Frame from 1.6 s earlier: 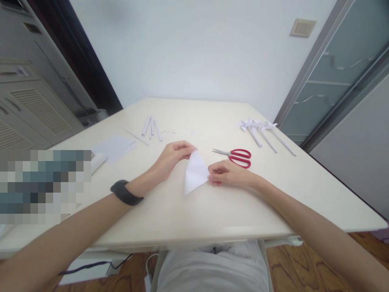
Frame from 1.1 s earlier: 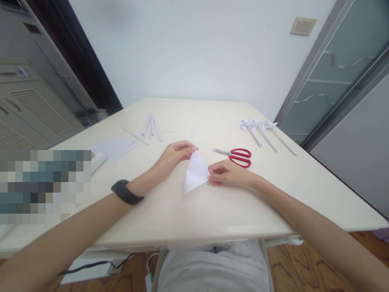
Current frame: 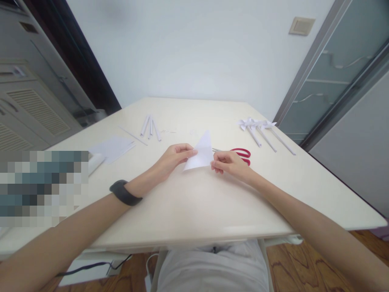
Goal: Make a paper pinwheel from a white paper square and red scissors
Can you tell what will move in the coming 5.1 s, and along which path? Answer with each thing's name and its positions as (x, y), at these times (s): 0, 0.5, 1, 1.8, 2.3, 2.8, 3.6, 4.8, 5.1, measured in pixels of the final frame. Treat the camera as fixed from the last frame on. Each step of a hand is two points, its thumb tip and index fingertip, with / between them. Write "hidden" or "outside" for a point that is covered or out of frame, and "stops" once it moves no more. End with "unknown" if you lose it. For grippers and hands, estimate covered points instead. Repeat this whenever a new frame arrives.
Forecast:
white paper folded into a triangle: (202, 156) (203, 154) (204, 151) (205, 148) (208, 147) (208, 146) (211, 143) (204, 155) (203, 155)
left hand: (198, 152)/(196, 157) (198, 151)/(197, 156) (197, 150)/(195, 155) (196, 151)/(195, 154) (197, 152)/(195, 154) (196, 151)/(194, 155) (197, 152)/(195, 155) (200, 161)/(203, 160) (199, 161)/(197, 164)
right hand: (210, 163)/(212, 170) (211, 163)/(211, 167) (212, 161)/(210, 164) (213, 159)/(212, 162) (215, 157)/(214, 160) (215, 157)/(214, 161) (218, 152)/(218, 158) (214, 165)/(217, 171) (214, 165)/(217, 172)

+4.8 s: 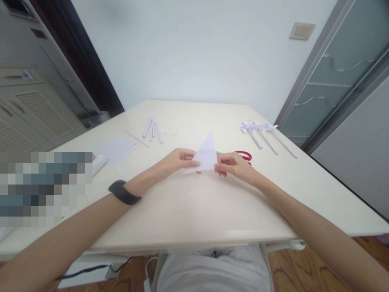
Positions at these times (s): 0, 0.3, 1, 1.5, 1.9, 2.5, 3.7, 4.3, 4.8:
white paper folded into a triangle: (205, 157) (205, 157) (209, 157) (206, 160) (201, 163) (199, 165) (197, 170) (197, 173) (203, 160)
left hand: (201, 164)/(205, 162) (201, 163)/(198, 166) (198, 150)/(205, 154) (198, 152)/(201, 151) (199, 153)/(195, 145) (205, 163)/(208, 161) (199, 152)/(205, 155) (194, 147)/(199, 154) (204, 160)/(207, 155)
right hand: (216, 168)/(219, 174) (216, 168)/(218, 175) (222, 157)/(221, 157) (226, 148)/(220, 160) (216, 165)/(219, 176) (214, 172)/(218, 181) (212, 173)/(216, 182) (212, 174)/(216, 182) (215, 165)/(218, 175)

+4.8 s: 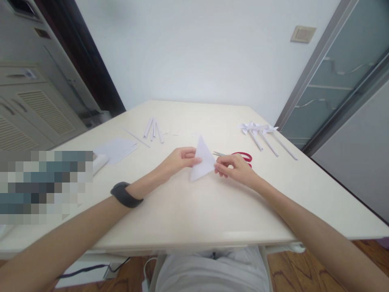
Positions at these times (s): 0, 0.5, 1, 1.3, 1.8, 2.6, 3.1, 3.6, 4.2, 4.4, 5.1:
white paper folded into a triangle: (203, 161) (209, 152) (212, 150) (212, 148) (211, 146) (208, 148) (209, 161) (209, 163) (207, 163) (207, 162) (198, 166)
left hand: (204, 160)/(208, 156) (201, 170)/(202, 164) (202, 166)/(201, 167) (201, 166)/(202, 165) (201, 164)/(199, 163) (206, 163)/(205, 167) (195, 144)/(207, 157) (201, 153)/(196, 130) (209, 163)/(209, 160) (209, 162)/(209, 161) (206, 160)/(202, 162)
right hand: (215, 166)/(218, 176) (220, 158)/(223, 166) (223, 155)/(225, 164) (223, 154)/(224, 165) (224, 155)/(221, 162) (222, 158)/(219, 167) (225, 159)/(221, 160) (229, 151)/(223, 163) (221, 161)/(226, 174) (220, 160)/(226, 174) (221, 158)/(220, 165)

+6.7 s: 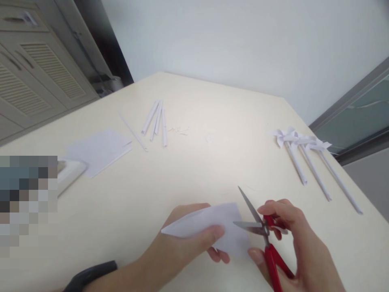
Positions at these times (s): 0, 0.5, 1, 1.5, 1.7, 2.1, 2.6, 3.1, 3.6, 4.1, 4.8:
white paper folded into a triangle: (220, 229) (218, 234) (219, 233) (218, 232) (218, 233) (220, 235) (219, 236) (219, 237) (219, 238) (223, 241) (215, 230)
red-handled scissors: (268, 239) (261, 241) (261, 241) (261, 239) (261, 240) (262, 240) (262, 242) (261, 241) (265, 242) (273, 230) (268, 232)
left hand: (228, 228)/(231, 234) (229, 235)/(231, 245) (230, 238)/(232, 248) (231, 235)/(233, 247) (229, 233)/(231, 246) (232, 238)/(236, 244) (230, 241)/(234, 246) (231, 243)/(234, 246) (232, 241)/(234, 249) (232, 242)/(234, 250) (220, 228)/(225, 246)
right hand: (257, 243)/(260, 216) (253, 251)/(256, 224) (251, 253)/(257, 228) (254, 250)/(259, 226) (254, 249)/(258, 223) (255, 247)/(258, 228) (255, 248)/(258, 229) (256, 246)/(259, 228) (254, 247)/(257, 231) (258, 224)/(261, 216) (268, 248)/(255, 235)

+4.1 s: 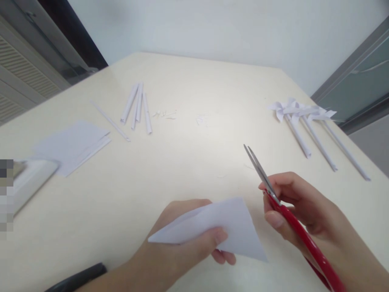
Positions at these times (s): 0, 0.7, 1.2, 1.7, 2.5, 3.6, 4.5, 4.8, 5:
white paper folded into a triangle: (220, 230) (210, 219) (210, 235) (239, 261) (241, 276) (235, 290) (244, 282) (241, 289) (240, 289)
red-handled scissors: (281, 211) (275, 215) (275, 201) (279, 213) (265, 239) (257, 249) (264, 239) (267, 232) (269, 230)
left hand: (231, 230)/(234, 238) (216, 215)/(223, 235) (211, 216)/(227, 225) (204, 250)/(245, 252) (234, 242)/(221, 248) (238, 259)/(237, 269) (243, 288)/(220, 289) (247, 290)/(223, 291) (249, 286)/(224, 290)
right hand: (262, 206)/(264, 196) (277, 236)/(258, 219) (262, 206)/(261, 199) (257, 222)/(255, 202) (248, 259)/(252, 227) (246, 261)/(238, 232) (247, 258)/(251, 230) (243, 250)/(252, 220) (248, 248)/(254, 221)

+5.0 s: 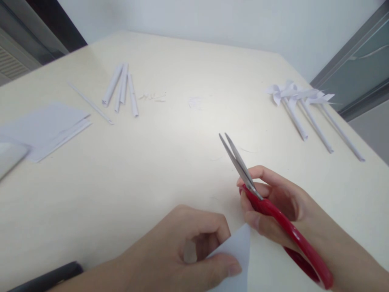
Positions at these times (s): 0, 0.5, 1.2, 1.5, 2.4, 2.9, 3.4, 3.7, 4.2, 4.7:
white paper folded into a triangle: (232, 266) (221, 270) (223, 273) (224, 271) (205, 229) (187, 216) (202, 234) (202, 236) (188, 212) (181, 204)
red-handled scissors: (264, 205) (268, 201) (270, 201) (262, 217) (277, 186) (260, 204) (254, 217) (252, 220) (272, 207) (266, 227)
left hand: (242, 262)/(214, 268) (236, 248)/(211, 261) (234, 250)/(212, 271) (238, 246)/(213, 268) (235, 228)/(235, 218) (213, 196)/(205, 192) (228, 214)/(223, 208) (233, 225)/(230, 217) (224, 213)/(220, 215) (215, 206)/(213, 204)
right hand: (241, 225)/(248, 198) (241, 211)/(250, 193) (243, 209)/(249, 191) (238, 233)/(244, 208) (260, 183)/(253, 179) (253, 217)/(240, 199) (236, 242)/(239, 206) (236, 249)/(234, 205) (257, 228)/(252, 197) (248, 238)/(236, 226)

